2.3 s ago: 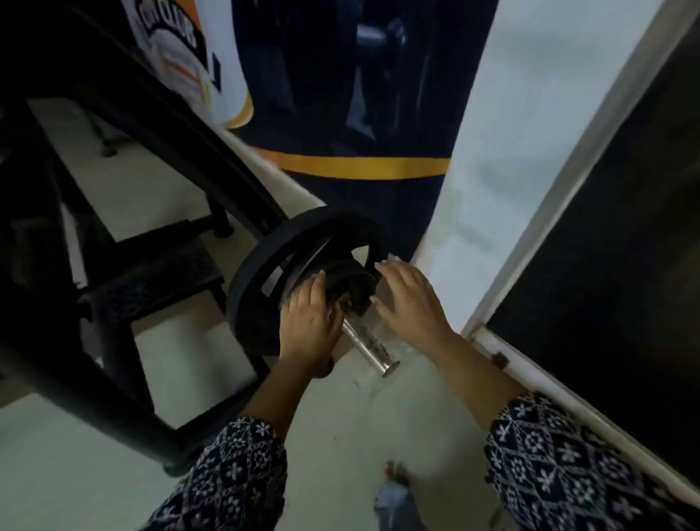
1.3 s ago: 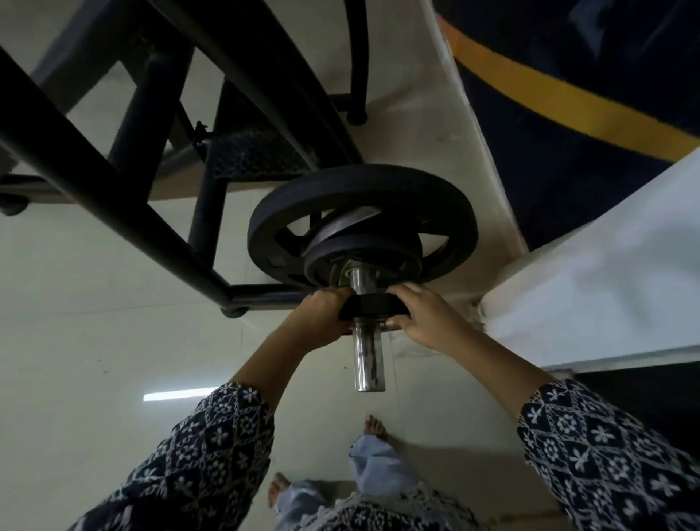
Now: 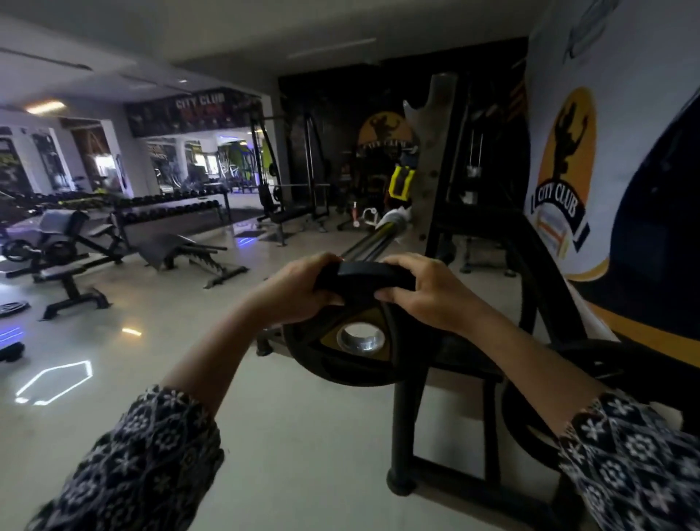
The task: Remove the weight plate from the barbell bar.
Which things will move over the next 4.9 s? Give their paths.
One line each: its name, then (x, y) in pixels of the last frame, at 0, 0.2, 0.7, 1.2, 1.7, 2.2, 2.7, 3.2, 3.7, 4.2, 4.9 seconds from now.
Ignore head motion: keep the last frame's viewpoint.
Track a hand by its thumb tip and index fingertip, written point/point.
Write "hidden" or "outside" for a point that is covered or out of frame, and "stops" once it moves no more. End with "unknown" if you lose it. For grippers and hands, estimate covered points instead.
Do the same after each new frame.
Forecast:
small black weight plate with yellow triangle: (359, 327) (342, 288) (344, 273) (367, 255) (391, 236) (391, 230) stops
small black weight plate with green triangle: (603, 415) (603, 415) (603, 415) (603, 415) (603, 415) (603, 415) (603, 415) (603, 415) (603, 415) (600, 407) (607, 432)
left hand: (339, 299)/(344, 264) (321, 255)/(327, 224) (325, 233)/(334, 206) (351, 215)/(343, 190) (381, 206)/(372, 187) (372, 212)/(359, 194) (337, 250)/(321, 223) (442, 316)/(424, 282) (597, 353)/(577, 329) (604, 405)/(584, 381) (604, 416)/(601, 408)
right hand: (377, 292)/(371, 268) (351, 248)/(350, 229) (351, 218)/(354, 210) (378, 215)/(381, 193) (401, 199)/(404, 184) (400, 204)/(404, 187) (382, 256)/(386, 226) (469, 310)/(476, 277) (620, 358)/(615, 337) (619, 409)/(618, 389) (631, 428)/(621, 411)

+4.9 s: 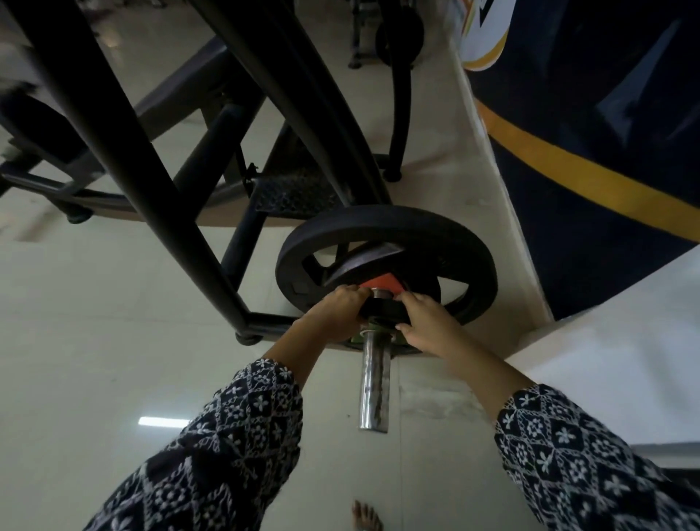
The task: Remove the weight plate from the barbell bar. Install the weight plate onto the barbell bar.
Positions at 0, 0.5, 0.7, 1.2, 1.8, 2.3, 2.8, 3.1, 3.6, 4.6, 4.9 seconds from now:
small black weight plate with green triangle: (380, 320) (358, 494) outside outside hidden hidden hidden outside outside outside outside
left hand: (369, 313)/(372, 299) (336, 487)/(339, 460) outside/(259, 500) unknown
right hand: (397, 323)/(396, 298) (376, 485)/(375, 450) outside/(291, 490) unknown

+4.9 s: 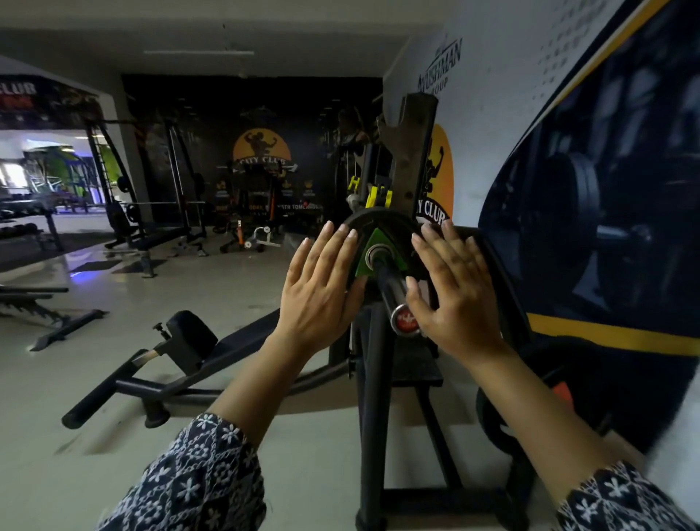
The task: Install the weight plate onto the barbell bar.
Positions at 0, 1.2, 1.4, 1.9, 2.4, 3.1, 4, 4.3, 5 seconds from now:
left hand: (361, 273)/(348, 231) (18, 394)/(9, 375) outside outside outside (19, 278)/(24, 276) (144, 250)/(150, 250) (179, 242)/(185, 243) (252, 228)/(257, 229)
right hand: (411, 272)/(418, 234) (71, 380)/(73, 358) (47, 387)/(49, 371) (2, 360)/(10, 351) (4, 326)/(8, 318) (35, 276)/(48, 275) (152, 251)/(157, 250) (185, 241)/(192, 242) (255, 230)/(261, 232)

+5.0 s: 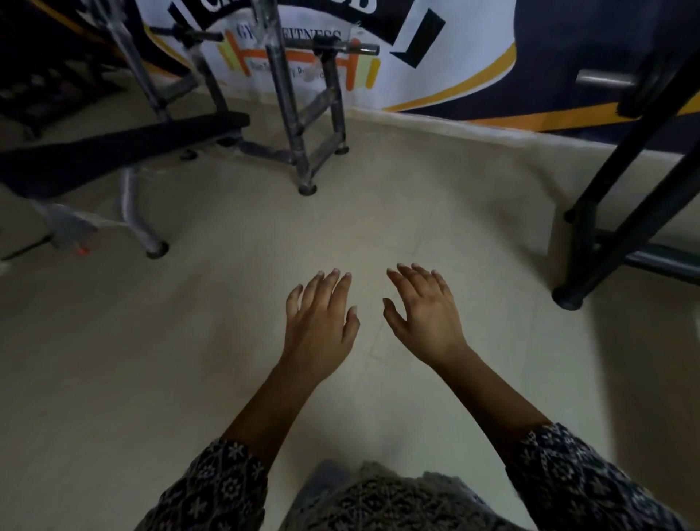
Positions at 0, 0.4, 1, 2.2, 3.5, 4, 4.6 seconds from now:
small black weight plate with yellow triangle: (638, 85) (638, 85) (638, 85) (638, 85) (638, 86) (594, 79) (542, 38)
left hand: (353, 308)/(344, 284) (336, 162)/(335, 151) (387, 67)/(390, 58) (554, 25)/(566, 27) (642, 61)/(659, 63) (595, 54)/(604, 57) (542, 12)/(554, 11)
right hand: (388, 299)/(395, 277) (360, 167)/(371, 154) (402, 74)/(413, 67) (566, 33)/(581, 30) (644, 64)/(659, 66) (599, 58)/(606, 60) (539, 18)/(556, 12)

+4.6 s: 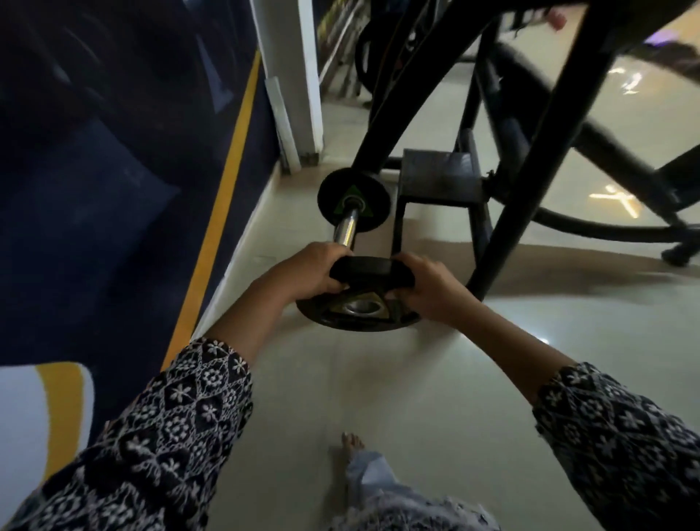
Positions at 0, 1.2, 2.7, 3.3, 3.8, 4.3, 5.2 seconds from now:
small black weight plate with yellow triangle: (362, 297) outside outside outside stops
left hand: (348, 287)/(357, 264) outside outside outside (628, 228)/(632, 130) (322, 189)/(312, 156) (343, 189)/(343, 182)
right hand: (390, 292)/(386, 260) outside outside unknown

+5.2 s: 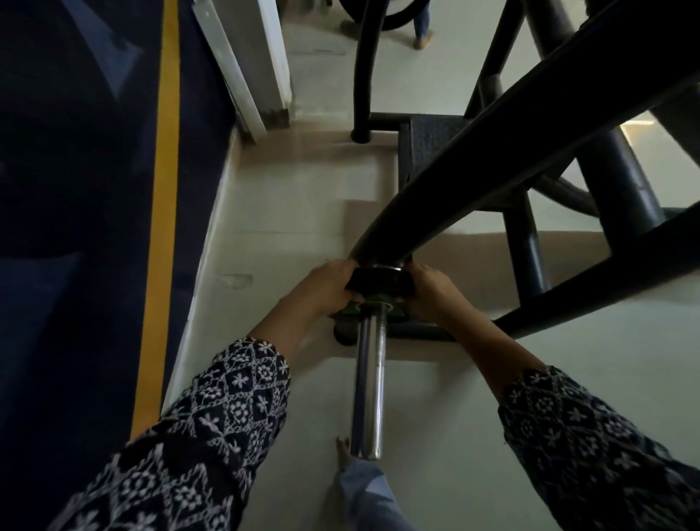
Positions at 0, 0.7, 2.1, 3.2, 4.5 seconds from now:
small black weight plate with green triangle: (378, 292) outside hidden hidden hidden
left hand: (360, 298)/(357, 274) outside unknown
right hand: (398, 295)/(397, 267) outside unknown

